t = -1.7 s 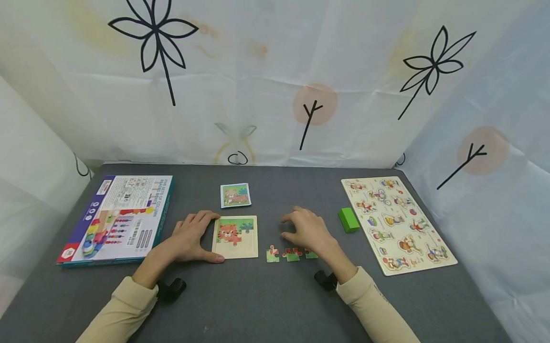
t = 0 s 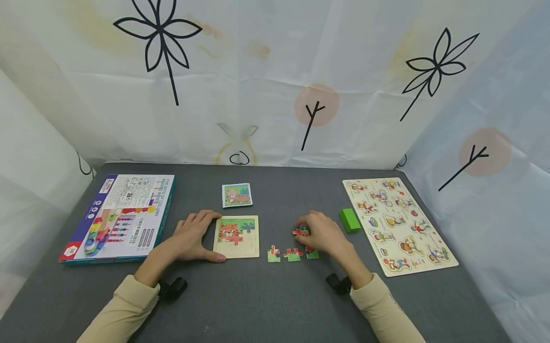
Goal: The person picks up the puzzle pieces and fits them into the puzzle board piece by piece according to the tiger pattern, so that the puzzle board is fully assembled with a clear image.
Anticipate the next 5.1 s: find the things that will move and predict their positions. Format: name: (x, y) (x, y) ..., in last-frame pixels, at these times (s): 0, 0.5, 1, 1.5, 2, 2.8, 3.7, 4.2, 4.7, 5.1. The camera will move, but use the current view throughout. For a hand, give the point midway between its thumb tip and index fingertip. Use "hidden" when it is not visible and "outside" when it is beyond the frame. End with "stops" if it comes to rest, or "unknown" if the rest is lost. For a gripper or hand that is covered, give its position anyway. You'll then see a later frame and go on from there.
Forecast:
orange and teal jigsaw piece: (301, 232) (286, 231) (266, 231) (248, 233) stops
right hand: (295, 235) (279, 233) (257, 234) (240, 236) (240, 237) (241, 238) (263, 237) (267, 253) (266, 259) (265, 258)

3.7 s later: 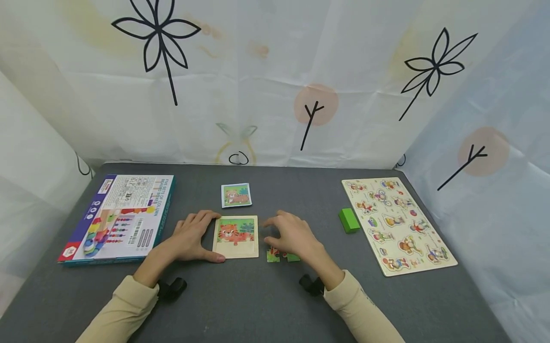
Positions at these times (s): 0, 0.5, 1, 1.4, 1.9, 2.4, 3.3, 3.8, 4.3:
green corner jigsaw piece with tiger paw: (273, 255) (271, 254) (272, 253) (271, 253) (257, 248) (240, 245) (221, 246) stops
right hand: (262, 237) (266, 253) (265, 259) (264, 258) (251, 253) (233, 250) (216, 249) stops

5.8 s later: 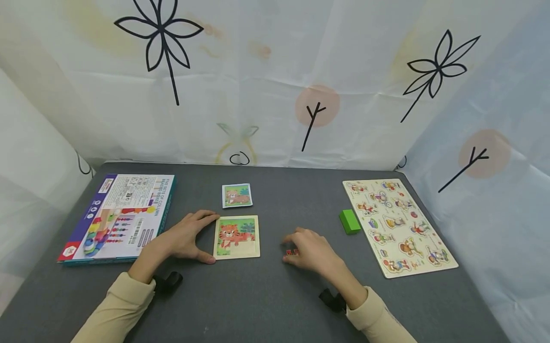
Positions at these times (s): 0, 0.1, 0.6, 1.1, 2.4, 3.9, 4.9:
orange and green edge jigsaw piece: (292, 253) (292, 255) (293, 255) (290, 254) (239, 245) stops
right hand: (282, 254) (285, 257) (286, 259) (284, 258) (233, 249) (229, 253) (275, 243)

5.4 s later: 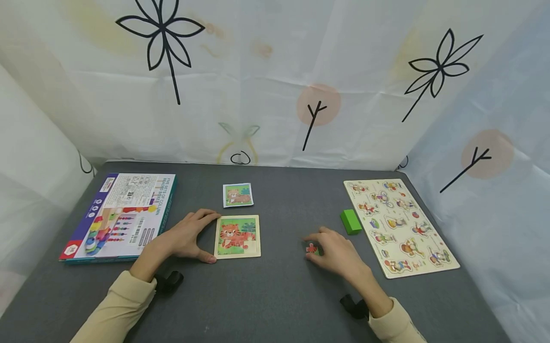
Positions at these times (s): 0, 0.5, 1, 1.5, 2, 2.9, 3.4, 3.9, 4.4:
orange and green corner jigsaw piece: (313, 250) (313, 252) (313, 251) (309, 249) (299, 247) (278, 247) (258, 244) (251, 243) (249, 246)
right hand: (304, 251) (306, 255) (306, 256) (303, 253) (293, 250) (271, 251) (251, 247) (243, 246) (243, 250)

